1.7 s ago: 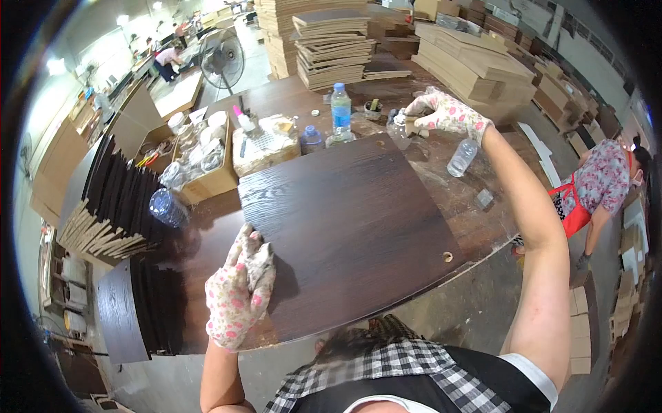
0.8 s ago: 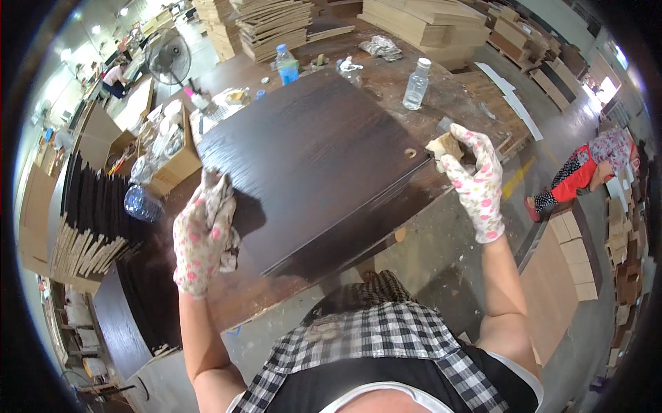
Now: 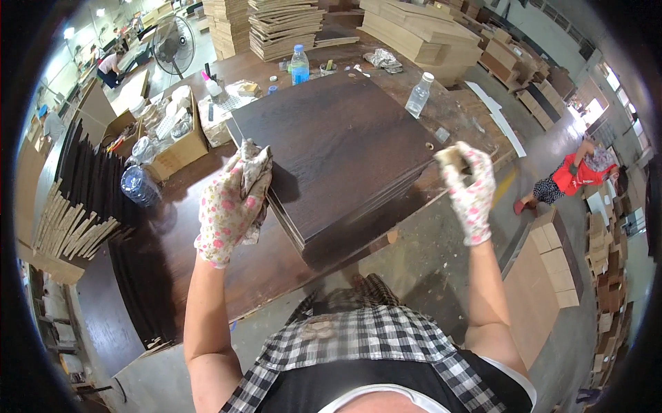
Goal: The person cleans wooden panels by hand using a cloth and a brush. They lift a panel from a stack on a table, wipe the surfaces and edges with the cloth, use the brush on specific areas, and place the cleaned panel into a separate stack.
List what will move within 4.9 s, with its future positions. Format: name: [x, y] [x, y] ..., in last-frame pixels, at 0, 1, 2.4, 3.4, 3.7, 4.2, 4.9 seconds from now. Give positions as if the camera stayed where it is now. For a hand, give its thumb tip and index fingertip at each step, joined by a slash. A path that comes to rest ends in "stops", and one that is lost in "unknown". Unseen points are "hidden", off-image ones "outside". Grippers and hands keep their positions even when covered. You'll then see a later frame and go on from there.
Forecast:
stained grey cloth: [254, 181] [196, 271] [420, 128] [312, 204] [228, 228] [219, 285] [143, 367]
small block brush: [451, 160] [241, 79] [405, 193] [360, 92] [385, 93] [313, 116] [277, 126]
dark brown wooden panel: [331, 147] [323, 131] [323, 131] [343, 148] [337, 149] [256, 198] [104, 321]
left hand: [261, 184]/[260, 153] [154, 254]/[159, 239] [399, 136]/[423, 120] [279, 255]/[276, 220] [189, 195]/[198, 194] [202, 249]/[203, 235] [111, 359]/[123, 348]
right hand: [447, 166]/[459, 147] [236, 77]/[228, 67] [423, 196]/[390, 185] [369, 80]/[347, 74] [395, 85]/[382, 75] [321, 101]/[301, 91] [285, 104]/[262, 94]

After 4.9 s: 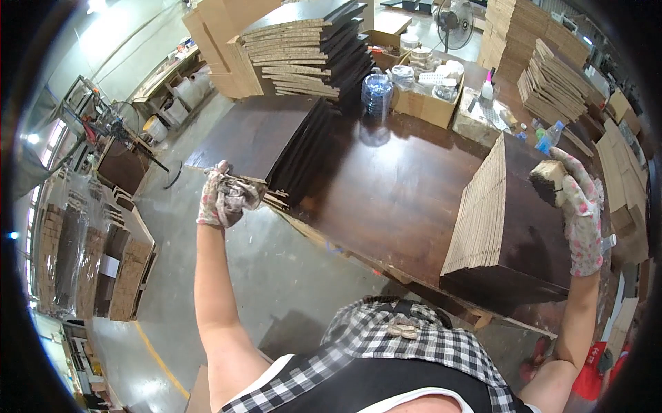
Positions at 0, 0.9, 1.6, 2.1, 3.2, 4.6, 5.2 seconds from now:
stained grey cloth: [241, 193] [259, 212] [420, 227] [453, 232] [416, 237] [578, 256] [515, 241]
small block brush: [548, 181] [512, 203] [591, 186] [588, 262] [540, 291] [614, 302] [585, 248]
left hand: [224, 161]/[244, 167] [259, 194]/[221, 186] [420, 221]/[408, 194] [465, 223]/[470, 199] [407, 216]/[414, 200] [558, 292]/[584, 282] [469, 263]/[496, 243]
right hand: [566, 176]/[555, 151] [511, 212]/[508, 192] [593, 185]/[590, 176] [590, 270]/[591, 255] [529, 295]/[554, 284] [611, 314]/[618, 282] [599, 252]/[595, 231]

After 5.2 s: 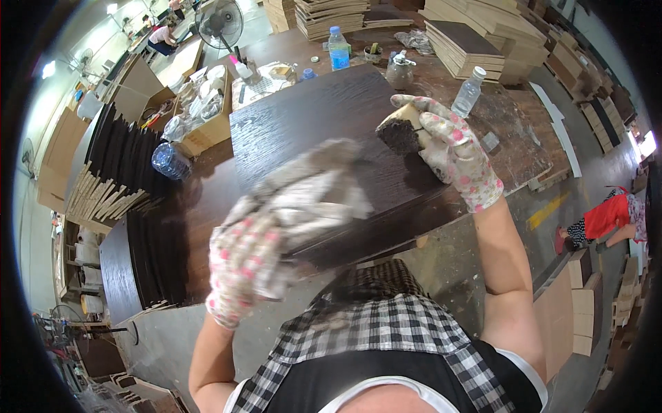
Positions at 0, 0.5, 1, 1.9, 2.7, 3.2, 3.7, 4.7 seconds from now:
stained grey cloth: [308, 201] [290, 114] [238, 225] [140, 208] [252, 233] [267, 220] [267, 229] [235, 221]
small block brush: [401, 130] [407, 133] [424, 109] hidden [347, 243] [288, 276] [286, 278] [435, 141]
dark brown wooden panel: [331, 155] [327, 159] [336, 149] [194, 129] [349, 166] [343, 150] [348, 154] [329, 181]
left hand: [277, 262]/[278, 229] [289, 136]/[291, 101] [236, 202]/[243, 182] [93, 164]/[117, 139] [252, 185]/[241, 164] [262, 174]/[245, 156] [254, 173]/[241, 151] [230, 189]/[221, 172]
right hand: [426, 116]/[401, 99] [433, 125]/[408, 105] [446, 109]/[434, 90] unknown

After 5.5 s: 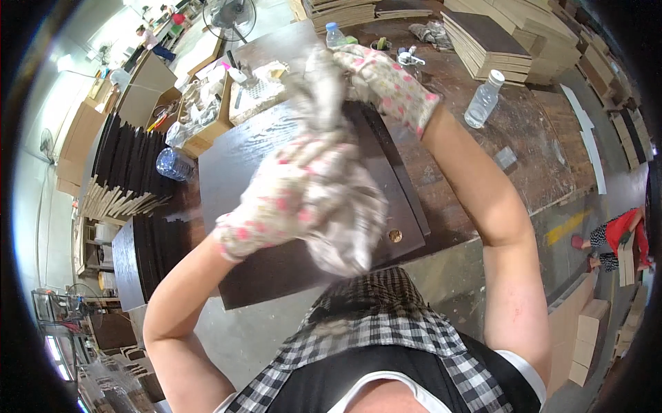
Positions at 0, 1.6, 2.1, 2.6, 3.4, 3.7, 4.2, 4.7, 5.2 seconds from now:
stained grey cloth: [339, 196] [242, 227] [204, 196] [223, 268] [197, 326] [162, 300] [184, 338] [243, 322] [257, 306]
small block brush: hidden hidden [331, 85] [337, 84] [291, 113] [265, 137] [221, 285] [222, 121] [391, 65]
dark brown wooden panel: [295, 201] [351, 169] [323, 161] [301, 182] [143, 264] [125, 275] [125, 263] stops
left hand: [340, 202]/[352, 148] [226, 266]/[219, 239] [195, 216]/[187, 201] [214, 255]/[227, 235] [159, 320]/[162, 304] [132, 304]/[135, 295] [154, 312]/[161, 313] [220, 299]/[223, 307] [241, 277]/[250, 283]
right hand: [347, 82]/[321, 59] [336, 85]/[322, 56] [340, 66]/[329, 54] [355, 71]/[344, 56] [302, 91]/[281, 76] [275, 120]/[254, 101] [227, 292]/[213, 274] [220, 129]/[219, 119] [386, 63]/[382, 54]

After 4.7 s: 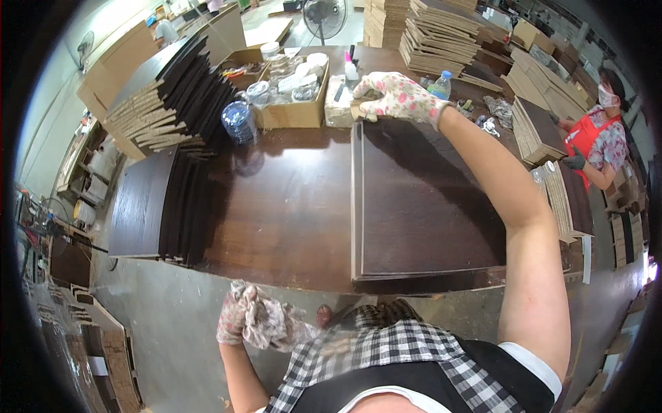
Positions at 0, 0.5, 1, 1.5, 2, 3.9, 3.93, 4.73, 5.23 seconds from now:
stained grey cloth: [274, 322] [309, 308] [314, 305] [308, 312] [299, 314] [326, 229] [307, 213] [434, 248] [428, 249]
small block brush: [363, 109] [499, 133] [523, 249] [470, 279] [448, 275] [519, 267] [514, 266] [496, 224] [482, 223]
dark brown wooden panel: [434, 196] [434, 196] [426, 207] stops
left hand: [254, 290]/[252, 299] [302, 272]/[303, 281] [312, 269]/[312, 259] [318, 281]/[316, 282] [308, 287]/[308, 288] [343, 238]/[352, 204] [321, 218]/[323, 186] [432, 259]/[461, 219] [409, 261]/[460, 228]
right hand: [361, 115]/[358, 105] [499, 132]/[494, 122] [526, 259]/[529, 239] [449, 286]/[480, 266] [437, 283]/[465, 266] [545, 268]/[519, 247] [540, 265]/[514, 240] [528, 209]/[500, 193] [502, 234]/[491, 193]

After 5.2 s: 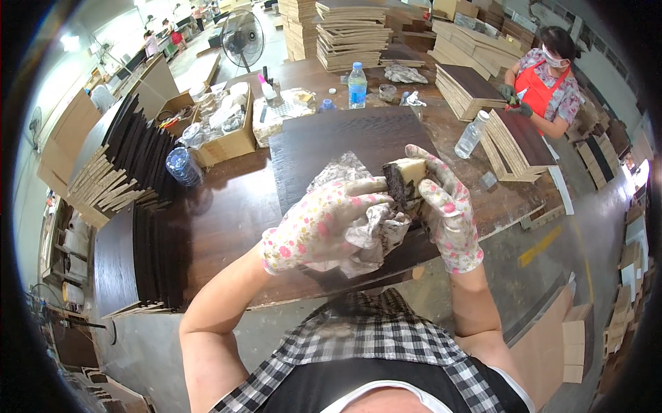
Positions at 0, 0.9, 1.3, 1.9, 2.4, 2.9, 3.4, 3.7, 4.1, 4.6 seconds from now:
stained grey cloth: [362, 222] [284, 205] [309, 217] [140, 261] [266, 233] [274, 232] [271, 225] [270, 231] [274, 241] [259, 287]
small block brush: [403, 182] [457, 152] [481, 101] [439, 105] [402, 102] [281, 127] [405, 104] [449, 168] [476, 210] [285, 281]
dark brown wooden panel: [346, 150] [397, 165] [421, 154] [230, 182] [353, 178] [341, 172] [371, 167] [378, 178] [368, 190] [345, 192]
left hand: [350, 239]/[385, 194] [279, 184]/[289, 169] [304, 200]/[310, 182] [141, 170]/[143, 152] [282, 214]/[269, 184] [288, 216]/[277, 187] [279, 215]/[276, 189] [274, 211]/[273, 186] [277, 207]/[277, 187] [243, 258]/[245, 244]
right hand: [424, 185]/[407, 153] [473, 157]/[472, 134] [500, 104]/[491, 79] [453, 109]/[448, 75] [408, 104]/[405, 88] [282, 130]/[273, 118] [408, 104]/[404, 91] [459, 173]/[451, 151] [477, 220]/[490, 192] [288, 292]/[286, 258]

